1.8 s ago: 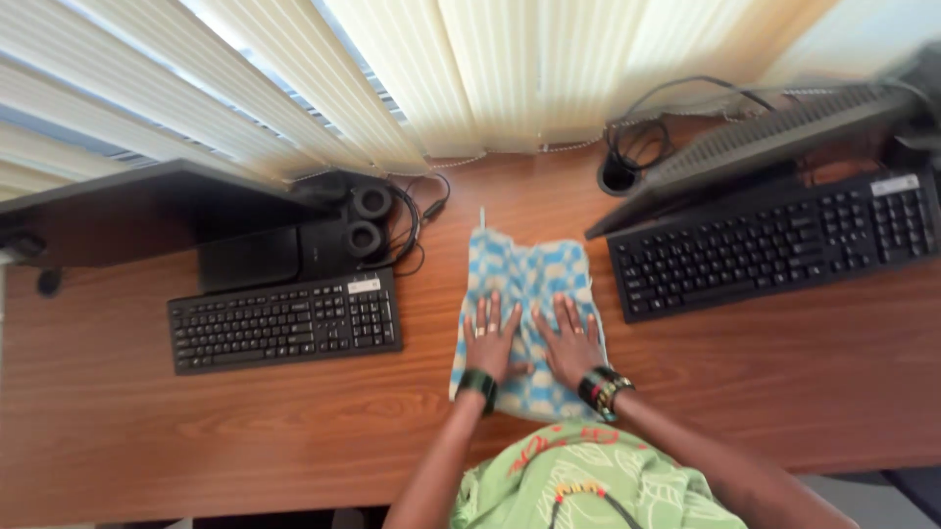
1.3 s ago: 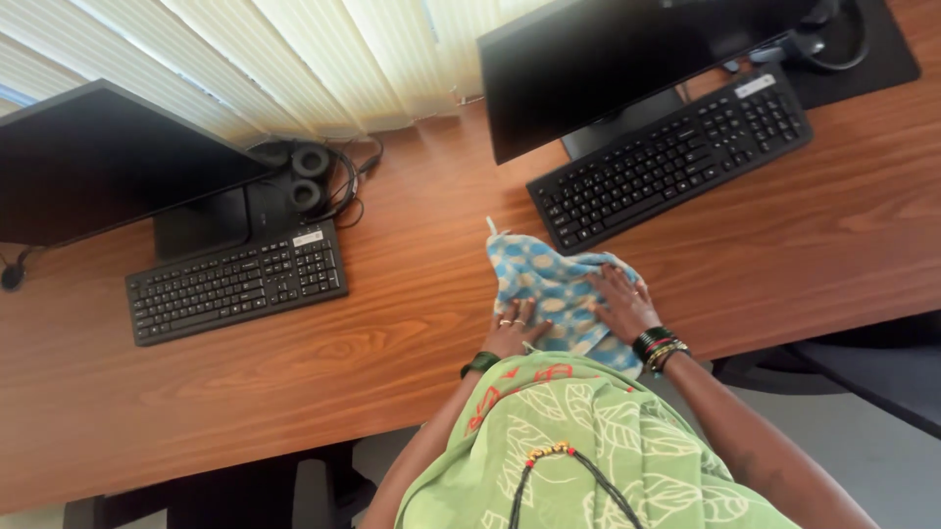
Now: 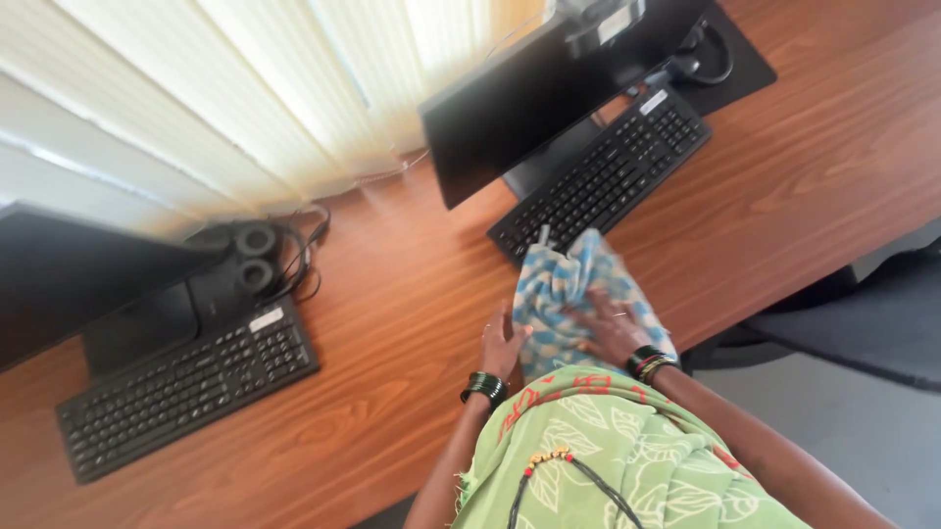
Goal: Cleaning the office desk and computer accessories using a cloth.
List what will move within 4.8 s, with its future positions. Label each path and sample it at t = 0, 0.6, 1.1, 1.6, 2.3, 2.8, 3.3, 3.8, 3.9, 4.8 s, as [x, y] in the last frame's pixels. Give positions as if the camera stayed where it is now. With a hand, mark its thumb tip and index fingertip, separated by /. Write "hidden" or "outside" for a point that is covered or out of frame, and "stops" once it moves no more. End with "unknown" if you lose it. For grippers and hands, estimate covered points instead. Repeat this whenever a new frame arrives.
blue and white patterned cloth: [585, 306] [634, 279] [651, 270] [667, 261] [709, 193] [561, 253] [792, 191] [658, 238] [746, 201] [731, 207]
black keyboard with white sticker: [600, 179] [621, 172] [638, 112] [605, 172] [609, 195] [615, 175] stops
left hand: [530, 328]/[510, 301] [520, 246]/[516, 251] [511, 218]/[512, 222] [483, 257]/[483, 256] [526, 297]/[492, 290] [534, 311]/[514, 299] [565, 307]/[539, 285] [544, 314]/[523, 298] [546, 323]/[526, 308] [555, 323]/[526, 297]
right hand: [578, 345]/[571, 302] [610, 275]/[613, 258] [523, 267]/[521, 263] [678, 274]/[664, 244] [699, 204]/[694, 196] [596, 267]/[572, 248] [782, 231]/[780, 222] [714, 249]/[695, 230] [775, 226]/[764, 203] [725, 219]/[723, 200]

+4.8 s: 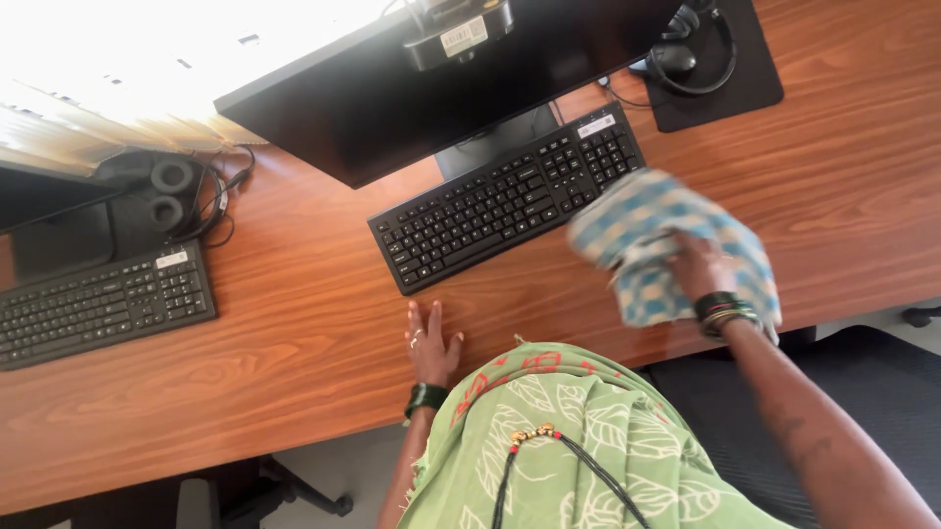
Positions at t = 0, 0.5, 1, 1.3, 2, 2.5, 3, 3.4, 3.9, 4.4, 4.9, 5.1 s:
blue and white patterned cloth: [676, 250] [553, 290] [572, 286] [563, 297] [566, 223] [531, 212] [494, 241] [496, 249] [475, 256] [576, 242] [483, 252] [463, 261]
left hand: [460, 335]/[435, 302] [508, 325]/[496, 283] [534, 339]/[537, 318] [514, 312]/[501, 298] [484, 246]/[484, 242] [485, 318]/[481, 292] [509, 344]/[499, 311] [515, 337]/[513, 304] [521, 342]/[522, 316] [567, 283]/[586, 248] [480, 297]/[467, 262] [482, 294]/[457, 258]
right hand: [666, 262]/[671, 240] [547, 341]/[534, 323] [593, 318]/[580, 288] [602, 257]/[603, 237] [625, 229]/[623, 209] [610, 293]/[603, 270] [472, 294]/[456, 258] [627, 238]/[627, 201] [558, 301]/[540, 277] [663, 263]/[682, 226] [659, 287]/[675, 256] [653, 292]/[670, 259]

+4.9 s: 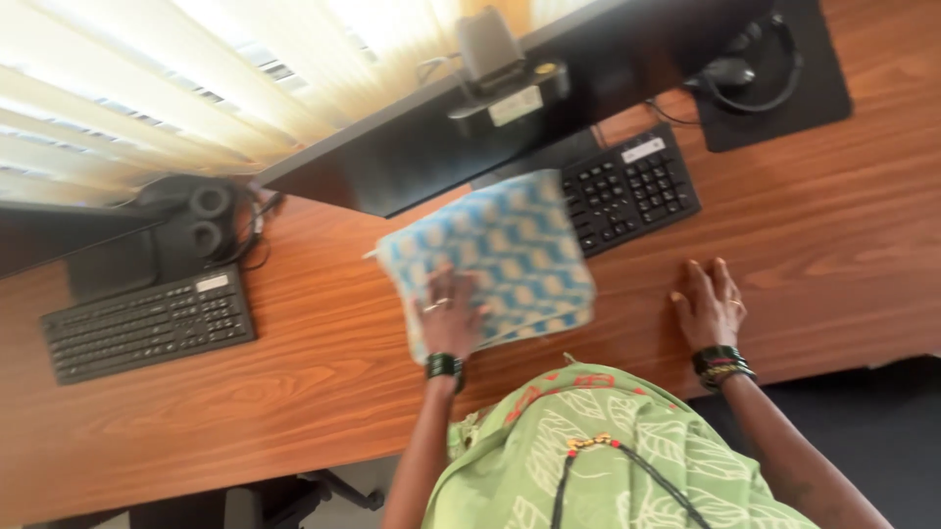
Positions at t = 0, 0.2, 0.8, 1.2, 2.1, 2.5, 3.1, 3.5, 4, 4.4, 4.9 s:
blue and white patterned cloth: [488, 264] [468, 274] [586, 301] [680, 241] [587, 312] [647, 293] [531, 329] [435, 358] [368, 335] [296, 271] [322, 227]
left hand: [486, 310]/[472, 275] [488, 307]/[462, 272] [583, 371]/[594, 348] [459, 340]/[428, 318] [424, 323]/[403, 306] [409, 378]/[386, 359] [531, 365]/[518, 334] [474, 356]/[444, 329] [437, 345]/[409, 325] [340, 265]/[314, 259] [360, 246]/[357, 236]
right hand: [676, 296]/[693, 263] [670, 301]/[688, 266] [604, 324]/[600, 292] [675, 228]/[690, 205] [590, 341]/[586, 324] [713, 309]/[697, 276] [555, 364]/[541, 350] [641, 325]/[632, 305] [635, 321]/[629, 306] [631, 316]/[630, 301] [624, 323]/[624, 306]

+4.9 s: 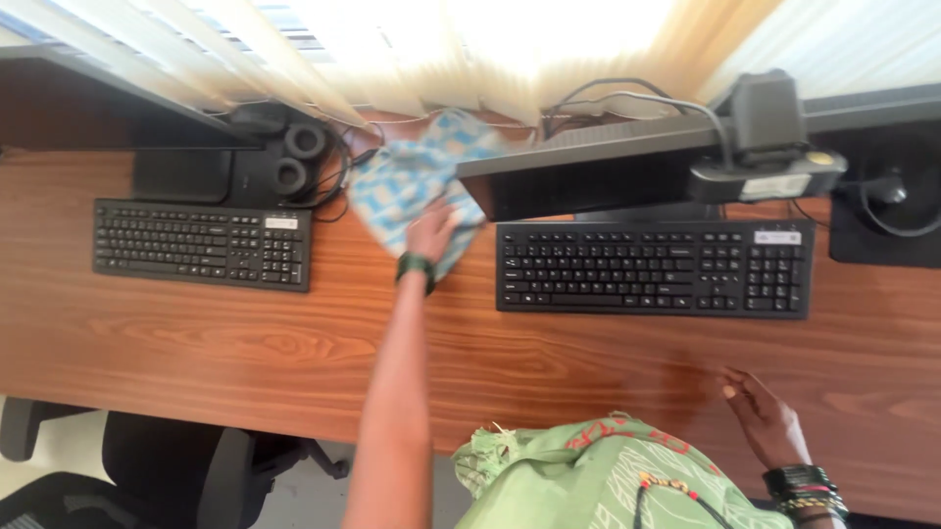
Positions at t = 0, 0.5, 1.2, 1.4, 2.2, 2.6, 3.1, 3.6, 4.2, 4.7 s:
blue and white patterned cloth: [421, 188] [430, 363] [316, 377] [382, 364] [577, 356] [812, 339] [645, 355] [879, 345] [889, 331] [721, 359]
left hand: [453, 220]/[452, 207] [498, 390]/[481, 364] [379, 394]/[353, 369] [447, 380]/[431, 353] [507, 392]/[501, 375] [501, 388]/[496, 369] [516, 385]/[499, 357] [513, 389]/[480, 350] [509, 399]/[478, 349] [509, 401]/[477, 352]
right hand: [727, 389]/[728, 369] [713, 400]/[707, 376] [737, 412]/[736, 387] [720, 413]/[719, 386] [689, 398]/[679, 369] [778, 373]/[795, 340] [722, 394]/[699, 365] [781, 392]/[783, 378] [862, 355]/[861, 338] [694, 392]/[698, 384]

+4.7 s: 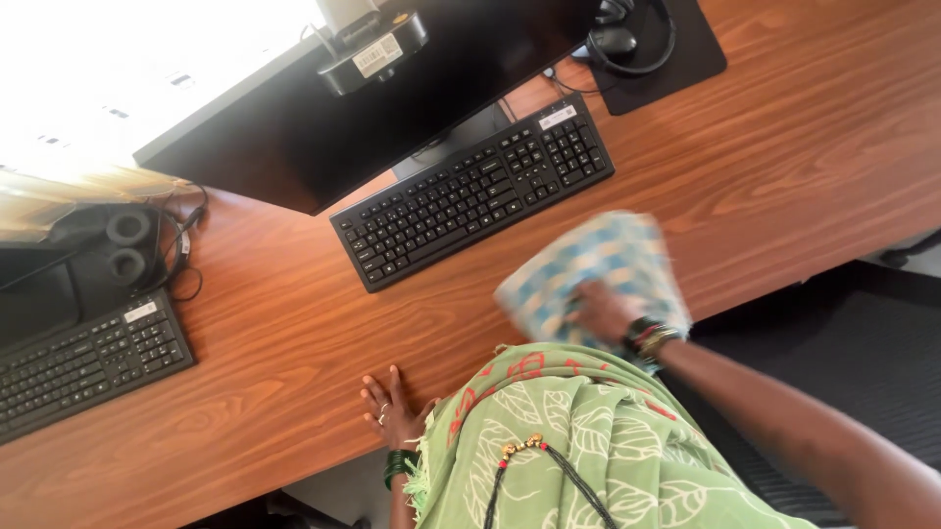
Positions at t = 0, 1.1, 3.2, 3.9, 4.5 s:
blue and white patterned cloth: [598, 287] [451, 340] [681, 209] [914, 144] [774, 214]
left hand: [439, 401]/[392, 366] [444, 399]/[387, 370] [751, 261]/[692, 210] outside [821, 287]/[800, 233]
right hand: [588, 325]/[590, 316] [487, 388]/[452, 371] outside outside [892, 245]/[861, 218]

